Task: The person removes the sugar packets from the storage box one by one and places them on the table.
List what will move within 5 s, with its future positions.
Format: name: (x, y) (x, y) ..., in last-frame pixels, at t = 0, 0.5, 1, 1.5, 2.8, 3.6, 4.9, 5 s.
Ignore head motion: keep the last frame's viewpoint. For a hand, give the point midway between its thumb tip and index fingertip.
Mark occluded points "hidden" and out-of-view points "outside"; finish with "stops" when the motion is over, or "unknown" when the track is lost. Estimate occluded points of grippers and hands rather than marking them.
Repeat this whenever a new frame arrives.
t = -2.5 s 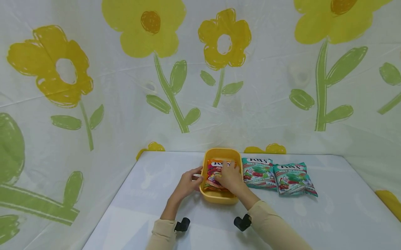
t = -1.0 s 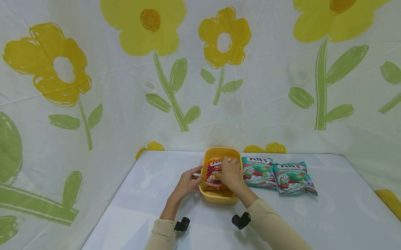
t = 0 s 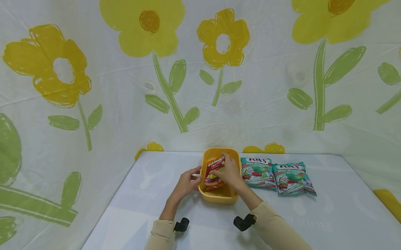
orange Fox's Fruits candy packet: (216, 172) (215, 172) (216, 172) (217, 173) (225, 171) (237, 173) (261, 182) (261, 184)
right hand: (216, 163) (215, 163) (218, 162) (220, 162) (230, 161) (245, 163) (271, 171) (272, 172)

